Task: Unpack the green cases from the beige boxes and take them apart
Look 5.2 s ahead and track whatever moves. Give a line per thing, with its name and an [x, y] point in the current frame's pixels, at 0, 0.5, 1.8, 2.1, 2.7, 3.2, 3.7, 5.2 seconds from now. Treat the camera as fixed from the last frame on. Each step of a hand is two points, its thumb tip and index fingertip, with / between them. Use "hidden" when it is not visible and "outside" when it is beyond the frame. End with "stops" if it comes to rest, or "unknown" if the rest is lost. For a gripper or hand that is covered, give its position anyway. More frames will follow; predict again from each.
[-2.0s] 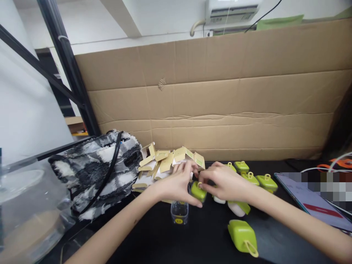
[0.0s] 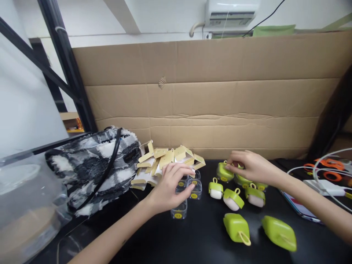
green case with loop: [225, 172] [198, 205] [251, 196] [256, 209] stops
green case with loop: [237, 164] [237, 164] [237, 164] [237, 164] [224, 166] [211, 227] [212, 216] [232, 186]
green case with loop: hidden [235, 164] [235, 164] [235, 164] [235, 164] [235, 164] [235, 164] [221, 168]
clear plastic cover: [224, 178] [197, 215] [194, 200] stops
clear plastic cover: hidden hidden [224, 172] [224, 172] [224, 171] [206, 237] [199, 238] [176, 224]
clear plastic cover: hidden hidden hidden hidden hidden [234, 168] [234, 168] [220, 175]
left hand: [191, 185]/[196, 176] [202, 224]/[199, 192] [201, 222]/[200, 183] [203, 220]/[198, 203] [206, 233]/[198, 191] [216, 263]/[208, 198] outside/[200, 220] [174, 243]/[184, 201]
right hand: [226, 167]/[229, 171] [198, 198]/[202, 202] [249, 185]/[257, 192] [253, 197]/[257, 203] [223, 161]/[223, 160] [212, 216]/[215, 223] [216, 201]/[216, 207] [227, 159]/[227, 162]

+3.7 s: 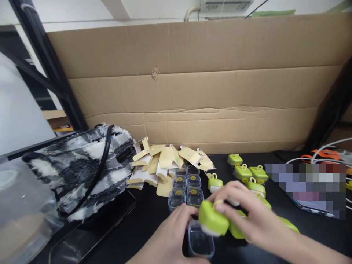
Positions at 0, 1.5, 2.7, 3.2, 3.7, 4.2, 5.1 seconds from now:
green case with loop: [213, 218] [231, 182] stops
green case with loop: [235, 159] [221, 165] [226, 156] [228, 169] stops
green case with loop: [243, 172] [243, 172] [243, 172] [243, 172] [242, 163] [197, 189] [242, 173]
clear plastic cover: [200, 240] [176, 228] [179, 226] stops
clear plastic cover: [235, 164] [220, 172] [197, 231] [198, 222] [202, 228] stops
clear plastic cover: hidden hidden hidden [243, 178] [241, 168] [197, 202] [161, 199]
left hand: outside/[200, 220] [174, 245]/[183, 201] outside/[209, 212] [195, 234]/[198, 224] [184, 218]/[188, 200] [202, 208]/[196, 169] [160, 208]/[170, 193]
right hand: [217, 201]/[217, 206] [227, 155]/[227, 159] [227, 151]/[228, 154] [230, 159]/[230, 158] [243, 157]/[244, 159] [200, 178]/[203, 183] [247, 167]/[245, 165]

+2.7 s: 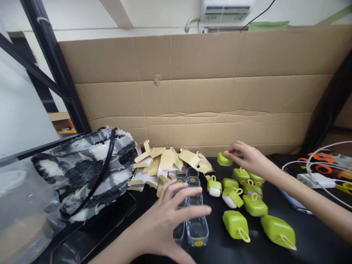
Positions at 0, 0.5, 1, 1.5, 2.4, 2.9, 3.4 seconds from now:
green case with loop: [225, 158] [227, 172] stops
green case with loop: [241, 175] [241, 175] [241, 166] [197, 190] [240, 175] [240, 175] hidden
green case with loop: [257, 178] [257, 178] [257, 178] [257, 178] [257, 177] [256, 167] [231, 194]
clear plastic cover: [197, 230] [198, 221] [201, 225] stops
clear plastic cover: hidden [242, 181] [240, 171] [197, 202] [162, 200] stops
clear plastic cover: hidden hidden [259, 182] [259, 182] [258, 182] [256, 172] [224, 204]
left hand: outside/[208, 212] [195, 235]/[198, 225] [184, 218]/[189, 200] [202, 208]/[196, 170] [162, 209]/[171, 194] [170, 193]/[172, 181] [239, 224]/[226, 174]
right hand: [226, 154]/[227, 157] [229, 162]/[229, 161] [242, 160]/[243, 162] [200, 178]/[203, 183] [246, 170]/[244, 168] [253, 161]/[257, 164] [236, 182]/[237, 189]

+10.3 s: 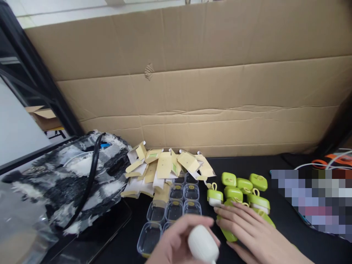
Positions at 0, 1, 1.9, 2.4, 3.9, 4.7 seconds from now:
green case shell: [228, 229] [236, 242] [248, 210] [239, 231] [239, 240] [232, 228]
white rounded insert: hidden [189, 228] [212, 212] hidden [209, 213] [209, 213]
yellow loop strap: hidden hidden hidden [253, 232] [197, 250] [192, 243]
right hand: [231, 238]/[215, 223] [230, 257]/[222, 230] [254, 219]/[245, 195] [241, 249]/[245, 225] [248, 244]/[230, 233] [227, 199]/[224, 192]

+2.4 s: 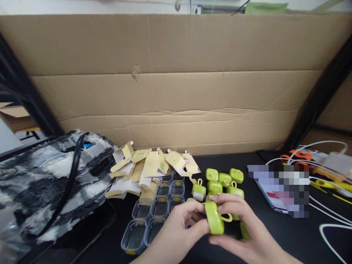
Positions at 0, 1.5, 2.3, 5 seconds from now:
green case shell: [215, 218] [215, 225] [211, 221] [211, 221]
green case shell: [199, 191] [199, 191] [199, 191] [210, 255]
yellow loop strap: [226, 217] [178, 239] [175, 234] [175, 234]
yellow loop strap: [200, 182] [200, 182] [200, 182] [222, 245]
left hand: [217, 220]/[215, 218] [175, 235]/[180, 236] outside/[185, 224] outside/[209, 251]
right hand: [216, 233]/[219, 212] [223, 229]/[209, 221] [209, 193]/[207, 187] outside/[200, 257]

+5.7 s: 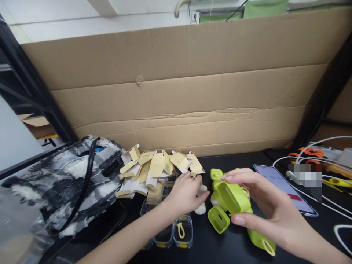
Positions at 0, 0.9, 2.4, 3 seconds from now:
green case shell: [232, 198] [203, 221] [196, 231] [211, 179]
yellow loop strap: hidden [216, 216] hidden [183, 226]
left hand: [208, 193]/[204, 190] [202, 220]/[193, 222] [209, 240]/[201, 229] [177, 224]/[180, 225]
right hand: [230, 211]/[227, 182] [206, 241]/[207, 214] [207, 249]/[198, 225] [210, 182]/[209, 176]

